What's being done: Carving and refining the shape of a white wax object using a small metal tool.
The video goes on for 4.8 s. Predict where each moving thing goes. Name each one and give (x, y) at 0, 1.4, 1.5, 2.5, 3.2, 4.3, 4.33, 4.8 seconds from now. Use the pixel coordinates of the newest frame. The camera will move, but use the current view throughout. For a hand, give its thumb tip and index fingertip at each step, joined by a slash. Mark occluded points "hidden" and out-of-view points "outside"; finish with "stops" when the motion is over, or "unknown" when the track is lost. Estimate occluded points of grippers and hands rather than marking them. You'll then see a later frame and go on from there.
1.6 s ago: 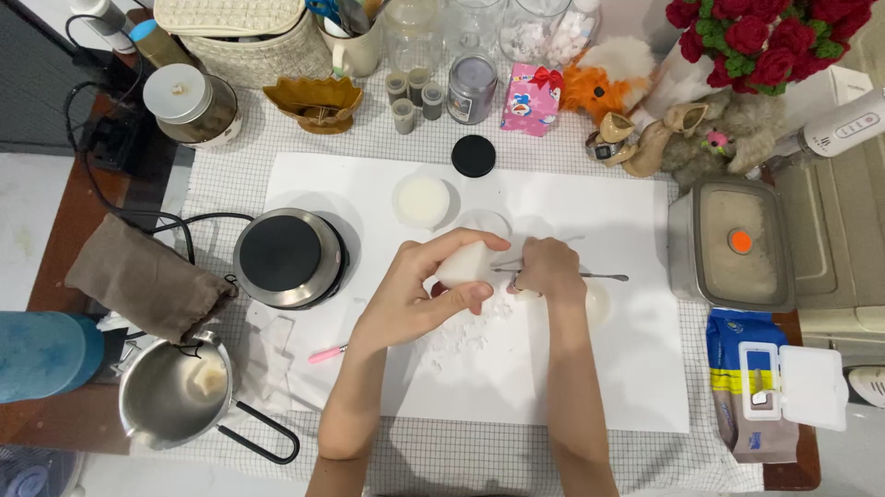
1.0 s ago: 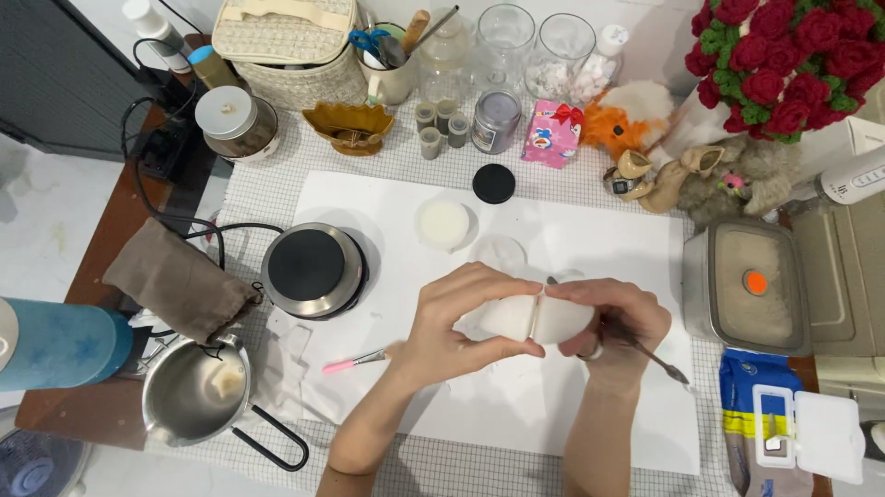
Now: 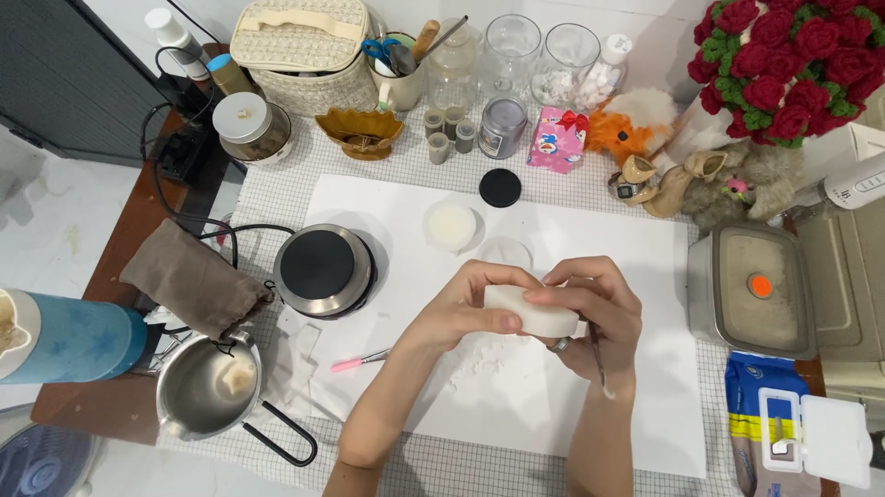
white wax wedge: (506, 302) (502, 303) (502, 301) (522, 288) (520, 308) (517, 314) stops
smaller white wax wedge: (553, 319) (544, 327) (547, 324) (558, 317) (565, 336) (558, 344) stops
thin metal carving tool: (596, 351) (596, 361) (600, 345) (615, 333) (617, 346) (618, 340) stops
left hand: (525, 327)/(543, 304) (529, 333)/(536, 302) (532, 337)/(539, 296) (544, 308)/(556, 294) (544, 335)/(554, 312) (536, 352)/(552, 317) (535, 352)/(551, 317) (531, 344)/(547, 312)
right hand: (522, 321)/(533, 294) (543, 320)/(543, 301) (548, 321)/(544, 303) (569, 295)/(557, 295) (575, 311)/(563, 315) (580, 313)/(564, 310) (580, 313)/(563, 310) (565, 327)/(565, 302)

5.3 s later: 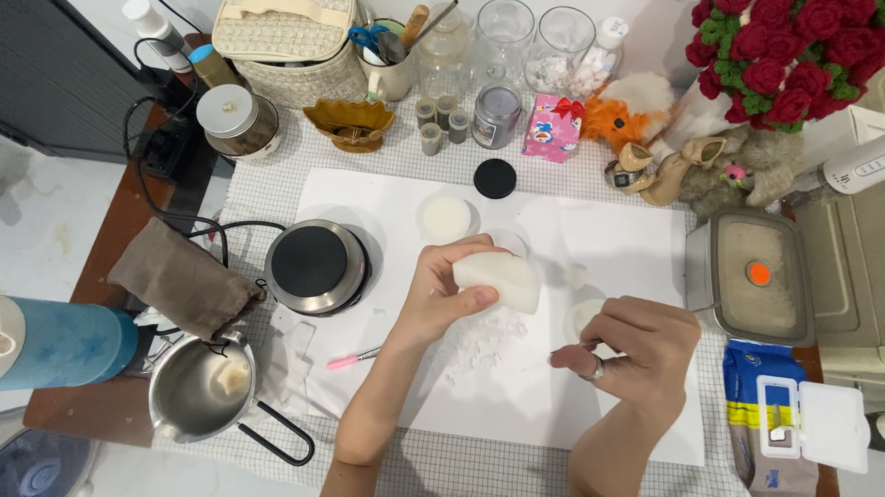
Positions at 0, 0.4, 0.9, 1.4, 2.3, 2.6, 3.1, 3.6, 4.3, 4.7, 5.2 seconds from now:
white wax wedge: (477, 273) (486, 247) (512, 268) (474, 256) (507, 274) (511, 299) (495, 318) (496, 331) (503, 342) (501, 345) (493, 347)
smaller white wax wedge: (519, 287) (518, 234) (526, 241) (517, 250) (566, 272) (561, 257) (552, 262) (537, 271) stops
thin metal carving tool: (629, 333) (618, 323) (553, 324) (604, 335) (614, 280) (611, 275) (599, 341) (594, 332) (602, 339) stops
left hand: (494, 293)/(512, 266) (513, 250)/(491, 224) (500, 274)/(503, 230) (503, 272)/(488, 232) (531, 298)/(540, 248) (541, 322)/(555, 268) (525, 335)/(537, 280) (543, 363)/(538, 305) (553, 371)/(546, 319) (550, 378)/(544, 329) (540, 389)/(536, 347)
right hand: (556, 360)/(594, 349) (522, 325)/(587, 340) (472, 317)/(483, 306) (515, 340)/(533, 312) (559, 288)/(567, 267) (563, 284)/(552, 252) (560, 329)/(553, 321) (548, 318)/(543, 317) (556, 327)/(548, 335) (556, 334)/(545, 333) (549, 339)/(552, 350)

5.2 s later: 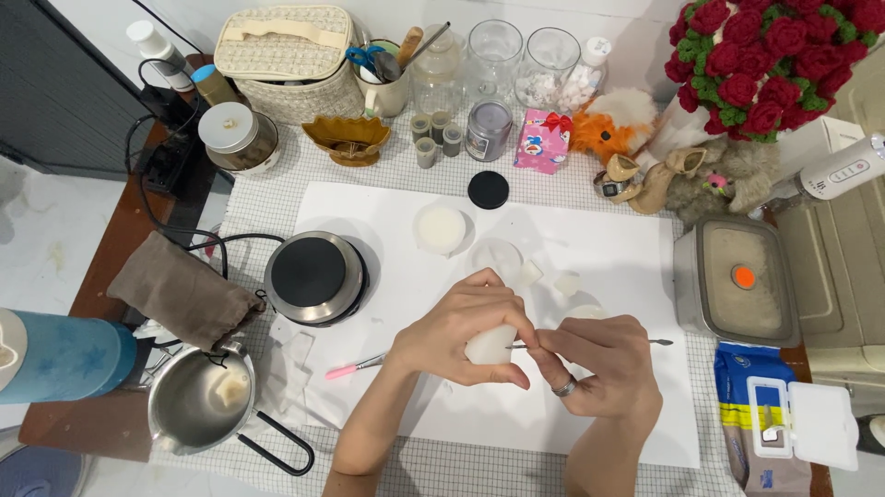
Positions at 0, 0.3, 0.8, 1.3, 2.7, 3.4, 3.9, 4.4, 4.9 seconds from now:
white wax wedge: (489, 347) (488, 349) (487, 350) (487, 352) (480, 337) (503, 298) (507, 297) (497, 295) (495, 307)
left hand: (535, 385)/(530, 346) (530, 390)/(527, 351) (524, 392)/(522, 351) (530, 393)/(520, 345) (527, 374)/(522, 330) (527, 324)/(534, 277) (526, 318)/(532, 275) (532, 328)/(518, 282) (522, 325)/(517, 296)
right hand: (543, 338)/(546, 349) (540, 343)/(539, 350) (535, 344)/(533, 355) (543, 340)/(536, 351) (564, 345)/(528, 341) (575, 314)/(557, 321) (570, 325)/(550, 303) (548, 324)/(536, 328) (544, 322)/(532, 323)

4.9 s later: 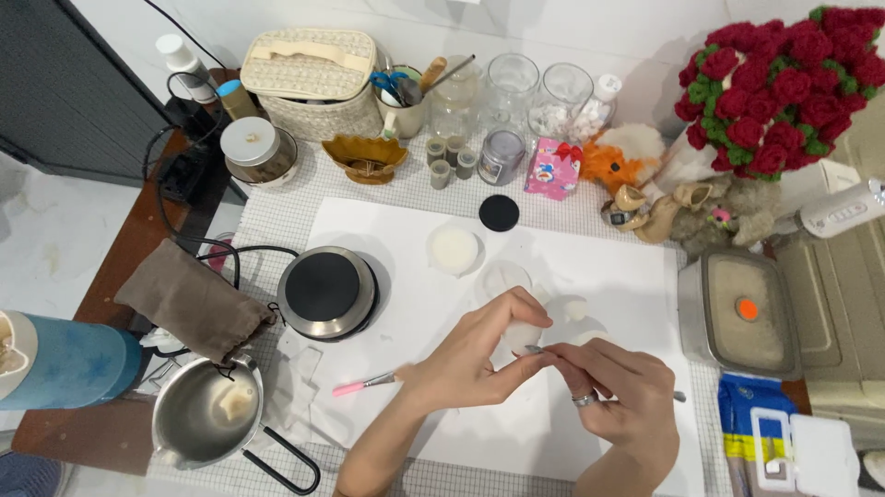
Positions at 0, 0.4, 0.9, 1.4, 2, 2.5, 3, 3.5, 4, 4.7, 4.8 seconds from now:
white wax wedge: (520, 335) (514, 344) (518, 314) (518, 342) (529, 337) (525, 358) (533, 347) (531, 342) (515, 356) stops
thin metal carving tool: (600, 373) (609, 368) (603, 355) (604, 353) (603, 358) (613, 354) stops
left hand: (547, 355)/(542, 326) (557, 349)/(540, 335) (550, 336)/(533, 298) (552, 346)/(535, 333) (559, 353)/(541, 324) (564, 353)/(540, 349) (564, 355)/(548, 332) (563, 355)/(543, 325) (556, 347)/(539, 342) (556, 353)/(534, 333) (554, 353)/(529, 341)
right hand: (565, 352)/(553, 353) (568, 346)/(559, 347) (563, 340)/(551, 341) (564, 348)/(551, 346) (569, 348)/(554, 347) (578, 349)/(562, 340) stops

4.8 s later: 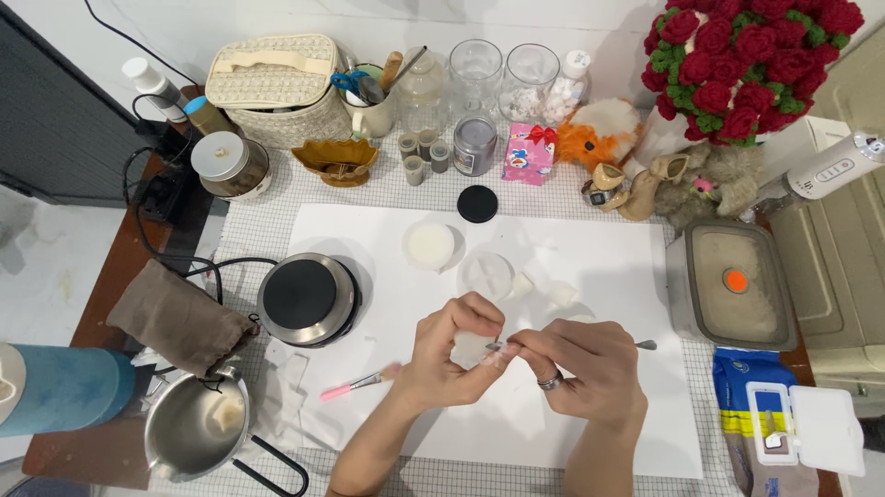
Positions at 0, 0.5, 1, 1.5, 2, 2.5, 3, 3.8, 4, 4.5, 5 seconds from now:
white wax wedge: (472, 348) (471, 315) (484, 305) (482, 310) (475, 326) (475, 317) (478, 321) (469, 307) (471, 317) (469, 327) (471, 329)
thin metal carving tool: (571, 345) (590, 337) (581, 342) (592, 342) (568, 353) (572, 358) (577, 359) (573, 345) (570, 342) (569, 335) (566, 326)
left hand: (511, 346)/(485, 337) (506, 342)/(489, 299) (463, 318)/(504, 286) (490, 329)/(485, 289) (511, 336)/(505, 302) (515, 342)/(505, 290) (514, 348)/(514, 299) (516, 324)/(504, 271) (509, 328)/(511, 286) (512, 326)/(514, 297) (509, 318)/(513, 311)
right hand: (537, 333)/(521, 348) (553, 320)/(539, 324) (520, 327)/(549, 342) (537, 336)/(535, 329) (519, 344)/(518, 316) (546, 342)/(544, 339) (539, 348)/(523, 337) (533, 325)/(525, 323) (532, 325)/(525, 325) (547, 313)/(527, 316) (538, 310)/(521, 319)

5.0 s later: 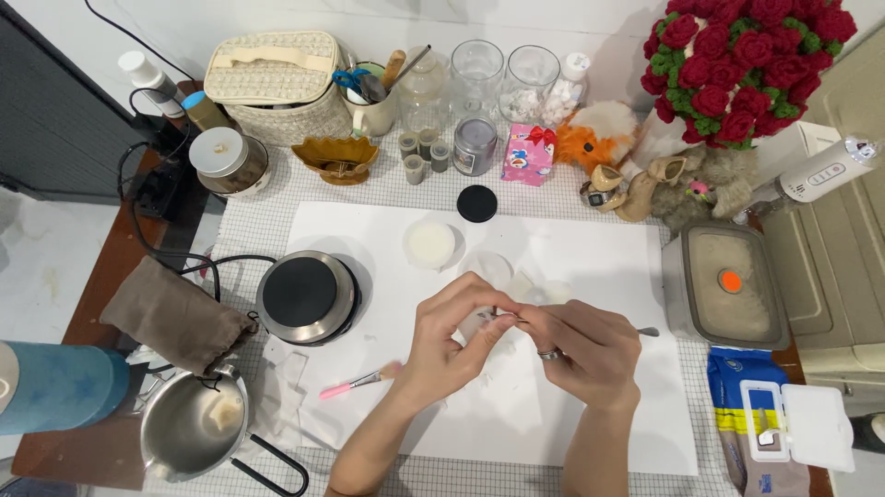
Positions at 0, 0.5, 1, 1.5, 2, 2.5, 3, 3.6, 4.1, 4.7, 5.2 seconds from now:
white wax wedge: (474, 326) (475, 314) (464, 331) (472, 327) (473, 314) (475, 333) (446, 325) (454, 305) (468, 288) (468, 293) (481, 310)
thin metal carving tool: (567, 323) (561, 325) (558, 326) (574, 330) (576, 337) (583, 330) (607, 341) (618, 335) (574, 329) (570, 325) (555, 333)
left hand: (512, 315)/(516, 308) (502, 321)/(512, 287) (504, 327)/(508, 309) (514, 325)/(513, 307) (515, 333)/(505, 272) (517, 322)/(525, 312) (488, 308)/(490, 311) (477, 303)/(499, 296) (451, 262)/(474, 282) (446, 251)/(485, 279) (470, 282)/(487, 248)
right hand: (540, 308)/(523, 316) (544, 312)/(513, 320) (547, 312)/(515, 317) (540, 311)/(525, 322) (534, 330)/(523, 332) (546, 306)/(534, 321) (541, 323)/(547, 320) (572, 312)/(568, 312) (525, 314)/(523, 311) (526, 311)/(520, 306) (486, 339)/(501, 304)

